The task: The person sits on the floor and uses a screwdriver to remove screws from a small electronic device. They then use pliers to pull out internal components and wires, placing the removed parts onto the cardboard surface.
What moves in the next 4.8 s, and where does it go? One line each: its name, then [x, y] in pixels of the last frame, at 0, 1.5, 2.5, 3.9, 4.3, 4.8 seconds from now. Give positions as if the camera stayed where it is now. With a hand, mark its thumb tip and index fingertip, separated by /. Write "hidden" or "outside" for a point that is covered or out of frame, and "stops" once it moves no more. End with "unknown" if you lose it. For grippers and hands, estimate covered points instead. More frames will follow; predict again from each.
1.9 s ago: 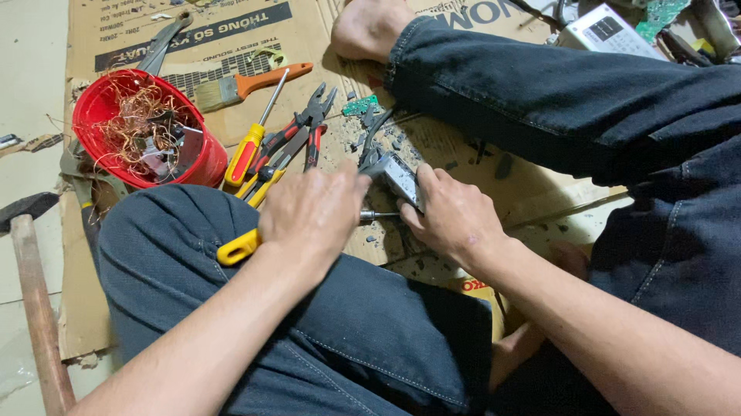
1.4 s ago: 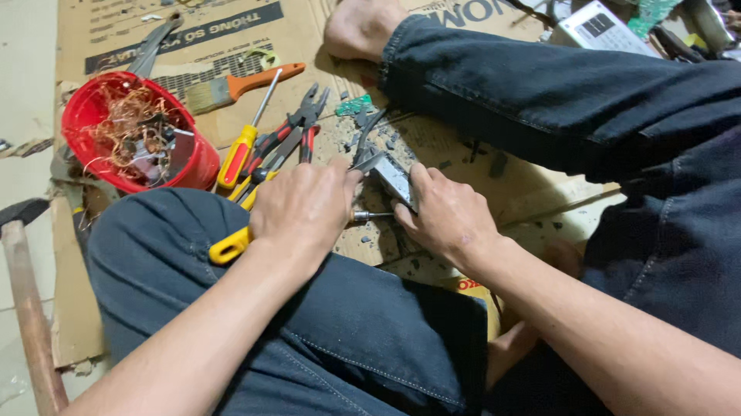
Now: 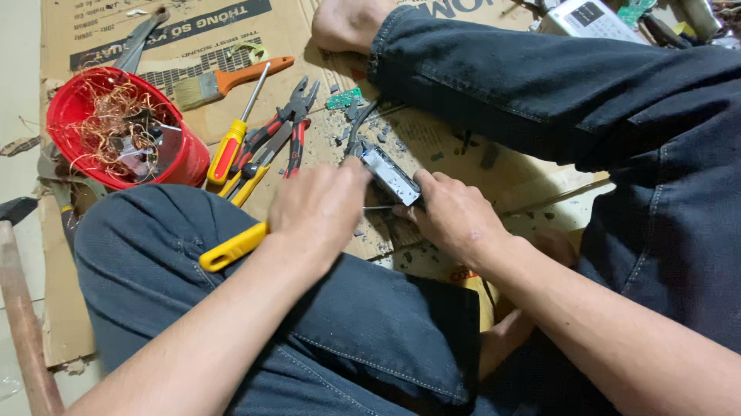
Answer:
yellow-handled knife: [241, 245] [216, 225] [234, 241] [264, 268] [316, 173] [241, 207]
circuit board with metal heat sink: [391, 177] [390, 176] [388, 173] [389, 173] [413, 158] [412, 157]
left hand: [358, 177]/[347, 185] [337, 178]/[338, 180] [359, 182]/[356, 196] [379, 221]/[383, 221] [298, 186]/[292, 180] [343, 195]/[338, 191]
right hand: [411, 211]/[418, 189] [410, 211]/[417, 192] [409, 211]/[416, 194] [414, 217]/[417, 189] [446, 165]/[449, 172] [437, 161]/[437, 151]

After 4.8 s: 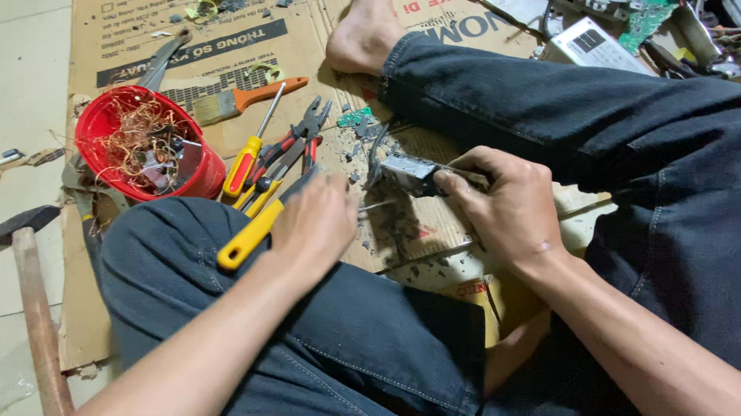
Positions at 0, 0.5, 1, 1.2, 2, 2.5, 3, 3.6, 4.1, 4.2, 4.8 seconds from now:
yellow-handled knife: [262, 224] [292, 166] [292, 166] [292, 166] [292, 166] [292, 166] [292, 166] [261, 199] [328, 154] [357, 164] [245, 252]
circuit board with metal heat sink: [419, 176] [414, 168] [407, 163] [409, 164] [415, 176] [415, 179] stops
orange-handled paintbrush: [242, 99] [242, 99] [302, 94] [289, 28] [304, 122] [330, 143] [262, 126] [226, 120] stops
left hand: [352, 211]/[347, 207] [269, 106]/[275, 95] [289, 108]/[285, 101] [282, 51]/[275, 41] [321, 117]/[321, 129] [343, 132]/[335, 140] [318, 180]/[266, 131] [329, 208]/[336, 206] [304, 183]/[310, 162] [338, 179]/[338, 173] [373, 196]/[360, 201]
right hand: [444, 180]/[443, 171] [435, 178]/[431, 160] [426, 171]/[424, 161] [427, 171]/[429, 163] [436, 187]/[434, 172] [440, 194]/[439, 175] [440, 199]/[439, 179] [439, 196]/[440, 179] stops

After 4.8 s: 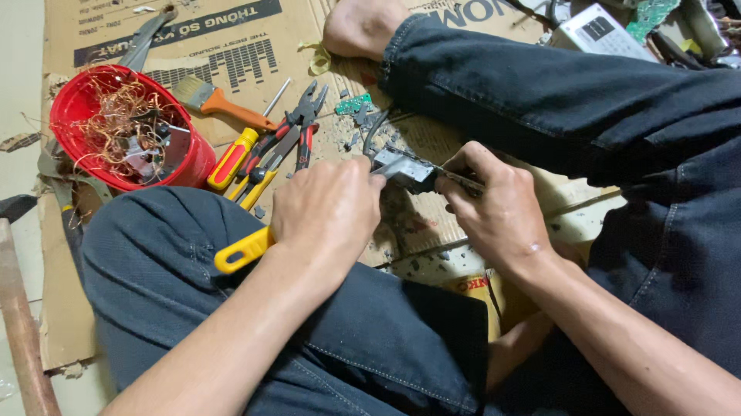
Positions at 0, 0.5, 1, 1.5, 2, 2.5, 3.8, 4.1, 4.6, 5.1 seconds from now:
yellow-handled knife: [248, 248] [250, 257] [249, 239] [245, 218] [240, 221] [201, 217] [226, 227] [231, 230] [226, 239] [270, 184]
circuit board with metal heat sink: [417, 172] [417, 171] [419, 171] [421, 168] [417, 171] [392, 176] [431, 194] [434, 194] [422, 188] [413, 193]
left hand: [378, 186]/[364, 191] [381, 191]/[369, 202] [378, 173]/[357, 195] [377, 165]/[358, 186] [368, 164]/[350, 181] [338, 163]/[322, 172] [360, 166]/[347, 176] [363, 177]/[354, 185] [332, 206]/[332, 208] [341, 204]/[340, 195]
right hand: [446, 183]/[445, 171] [446, 185]/[446, 174] [442, 185]/[447, 176] [448, 179]/[450, 168] [442, 185]/[446, 174] [426, 216]/[420, 199] [424, 185]/[422, 222] [447, 195]/[437, 216] [444, 217]/[467, 201] [418, 192]/[442, 182]

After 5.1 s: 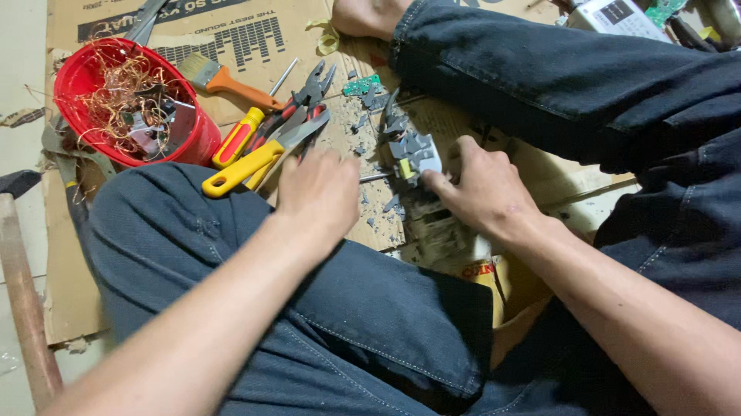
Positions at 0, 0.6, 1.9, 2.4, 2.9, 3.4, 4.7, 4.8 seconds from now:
circuit board with metal heat sink: [419, 179] [414, 190] [407, 174] [405, 187] [404, 180] [403, 180] [388, 204] [387, 204]
amber-handled screwdriver: [366, 178] [370, 200] [389, 206] [382, 209] hidden hidden hidden hidden
left hand: [346, 190]/[345, 180] [376, 242]/[370, 223] [390, 216]/[393, 207] [373, 212]/[387, 214] [392, 206]/[396, 207] [417, 219]/[418, 205] [358, 172]/[350, 176] [361, 167]/[354, 173]
right hand: [424, 178]/[448, 169] [400, 164]/[412, 130] [408, 155]/[420, 125] [414, 176]/[423, 135] [407, 193]/[414, 133] [412, 196]/[419, 142] [396, 206]/[401, 155] [394, 206]/[399, 155]

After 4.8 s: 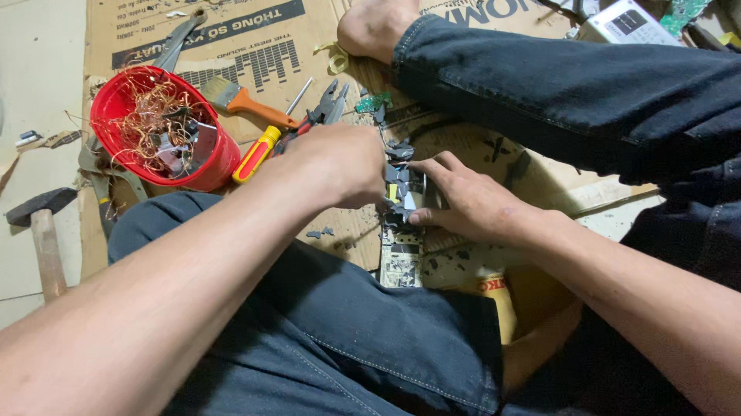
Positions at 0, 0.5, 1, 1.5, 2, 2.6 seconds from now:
circuit board with metal heat sink: [401, 216] [406, 217] [403, 197] [407, 215] [413, 200] [416, 203]
left hand: [373, 181]/[368, 187] [385, 202]/[379, 182] [423, 240]/[422, 244] [358, 211]/[374, 207] [360, 216]/[366, 214] [357, 216]/[360, 206]
right hand: [407, 218]/[412, 167] [405, 228]/[412, 171] [418, 224]/[412, 170] [412, 223]/[406, 158] [422, 204]/[426, 176] [419, 207]/[423, 185]

